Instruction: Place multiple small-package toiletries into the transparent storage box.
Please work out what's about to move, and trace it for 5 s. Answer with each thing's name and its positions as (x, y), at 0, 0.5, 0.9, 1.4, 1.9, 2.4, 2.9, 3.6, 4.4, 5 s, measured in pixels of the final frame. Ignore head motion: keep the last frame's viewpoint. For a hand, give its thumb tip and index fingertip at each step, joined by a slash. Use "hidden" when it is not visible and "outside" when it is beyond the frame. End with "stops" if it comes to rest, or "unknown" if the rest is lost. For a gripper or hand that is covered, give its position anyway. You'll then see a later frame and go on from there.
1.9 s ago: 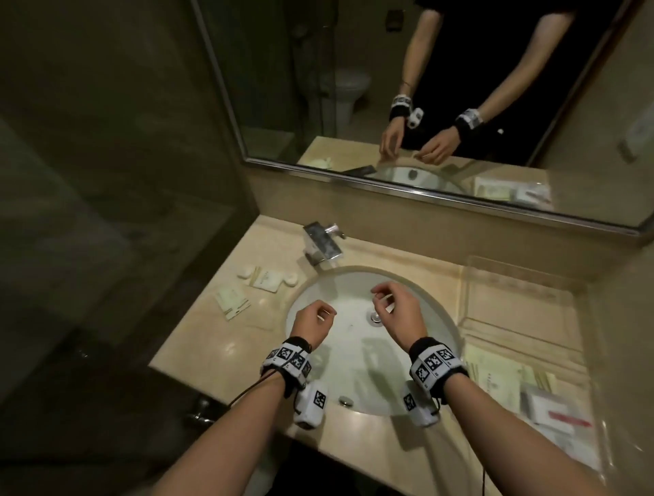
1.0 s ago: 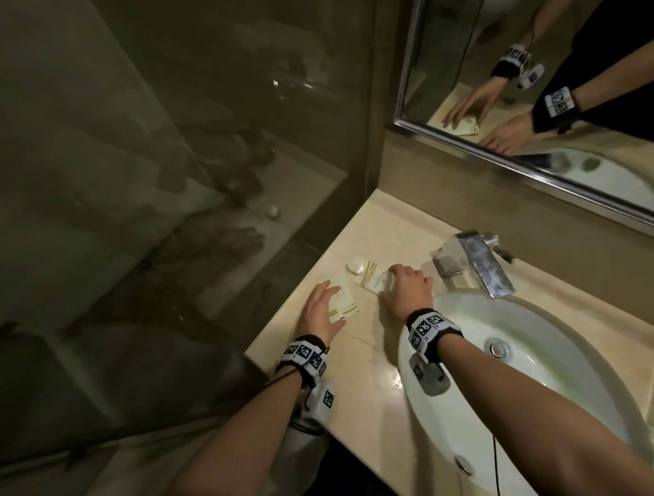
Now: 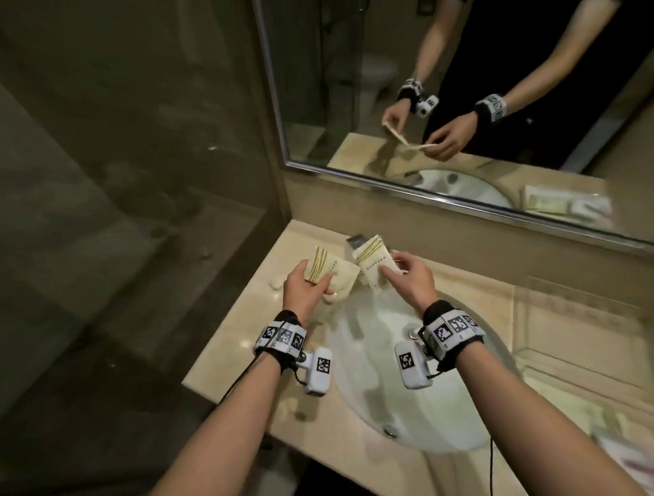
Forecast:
cream square toiletry packet with stripes: (333, 271) (532, 320) (563, 373) (517, 357) (553, 364) (597, 385) (572, 405) (565, 405) (568, 403) (567, 400)
cream square toiletry packet with stripes: (376, 260) (614, 339) (620, 409) (566, 402) (569, 406) (569, 406) hidden hidden hidden hidden
left hand: (330, 275)/(323, 271) (513, 318)/(510, 308) (544, 365)/(533, 352) (504, 355)/(496, 347) (534, 361)/(523, 350) (575, 375)/(555, 369) (535, 392)/(546, 396) (537, 408)/(554, 403) (543, 419)/(574, 414) (546, 419)/(588, 418)
right hand: (379, 268)/(382, 261) (612, 345)/(621, 336) (630, 405)/(641, 406) (575, 402)/(585, 403) (602, 388)/(604, 396) (620, 383)/(622, 376) (580, 402)/(592, 404) (576, 406)/(595, 410) (584, 434)/(590, 438) (595, 440)/(615, 441)

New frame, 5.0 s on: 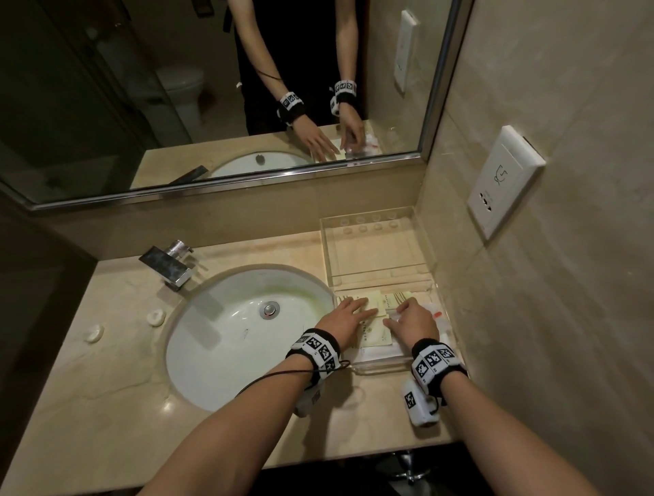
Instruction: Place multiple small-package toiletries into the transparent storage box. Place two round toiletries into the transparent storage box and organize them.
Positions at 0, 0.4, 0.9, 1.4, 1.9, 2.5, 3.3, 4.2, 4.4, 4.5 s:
small round white soap: (94, 332) (94, 332) (94, 332) (94, 332) (94, 332) (93, 334) (189, 312) (354, 290) (363, 295) (364, 296)
small round white soap: (155, 318) (155, 318) (155, 318) (155, 318) (155, 318) (154, 317) (208, 304) (411, 289) (423, 290) (421, 294)
left hand: (350, 325)/(376, 307) (373, 334)/(379, 305) (375, 335)/(378, 304) (318, 309)/(320, 299) (121, 359)/(128, 354) (84, 352)/(74, 328) (179, 318)/(181, 302) (355, 293)/(358, 281) (365, 296)/(367, 283) (366, 297)/(368, 285)
right hand: (385, 321)/(399, 313) (405, 320)/(423, 307) (404, 315)/(429, 310) (352, 292)/(355, 283) (167, 319)/(165, 314) (146, 333)/(145, 308) (199, 315)/(199, 300) (406, 294)/(409, 284) (419, 295)/(419, 287) (420, 297)/(421, 290)

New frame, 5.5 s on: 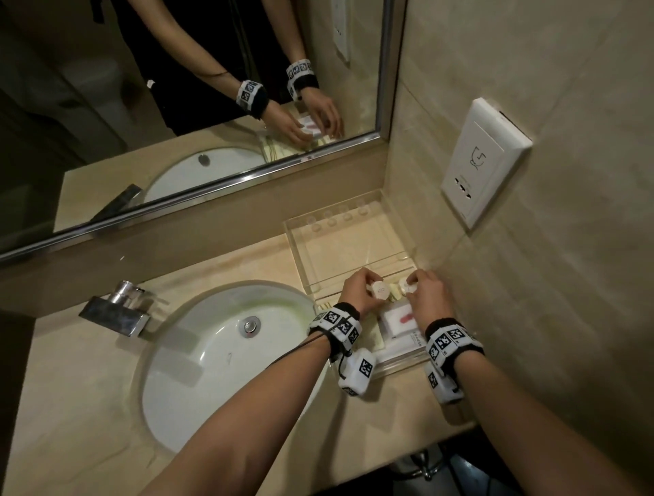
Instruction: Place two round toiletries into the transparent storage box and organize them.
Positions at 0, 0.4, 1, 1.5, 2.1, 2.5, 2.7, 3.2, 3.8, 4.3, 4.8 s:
cream square toiletry packet with stripes: (329, 307) (329, 307) (329, 307) (338, 307) (351, 308) (349, 310) (349, 311) (343, 311) stops
small round white soap: (379, 290) (395, 289) (397, 284) (389, 290) stops
left hand: (386, 302)/(379, 283) (395, 300)/(390, 284) (394, 294)/(391, 281) (384, 288)/(380, 278) (341, 334)/(345, 309) (338, 332)/(347, 308) (336, 333)/(348, 308) (364, 338)/(364, 307) (368, 343)/(367, 307) (354, 324)/(355, 303) (365, 364)/(360, 312)
right hand: (410, 296)/(408, 287) (408, 295)/(407, 284) (407, 300)/(409, 278) (406, 295)/(406, 281) (364, 333)/(376, 330) (371, 330)/(373, 327) (374, 329)/(372, 327) (396, 316)/(412, 296) (393, 317)/(415, 307) (393, 325)/(399, 308) (408, 348)/(412, 323)

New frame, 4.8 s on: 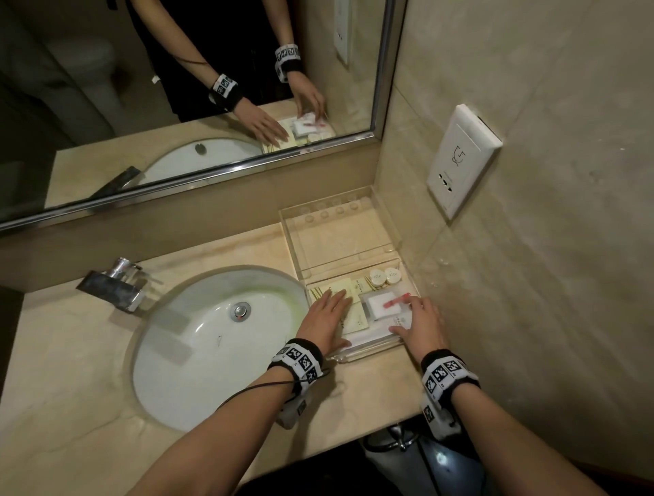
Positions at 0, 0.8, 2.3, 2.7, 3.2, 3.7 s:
transparent storage box drawer: (367, 312) (368, 313) (360, 287) (352, 263) (346, 248) (340, 230)
left hand: (351, 344)/(349, 296) (323, 342)/(317, 333) (320, 325)/(312, 302) (314, 299)/(310, 293) (316, 293)/(321, 291) (319, 269)/(319, 272)
right hand: (391, 330)/(395, 307) (403, 331)/(413, 340) (400, 305)/(403, 303) (385, 272)/(386, 279) (386, 274)/(384, 273) (378, 251)/(375, 249)

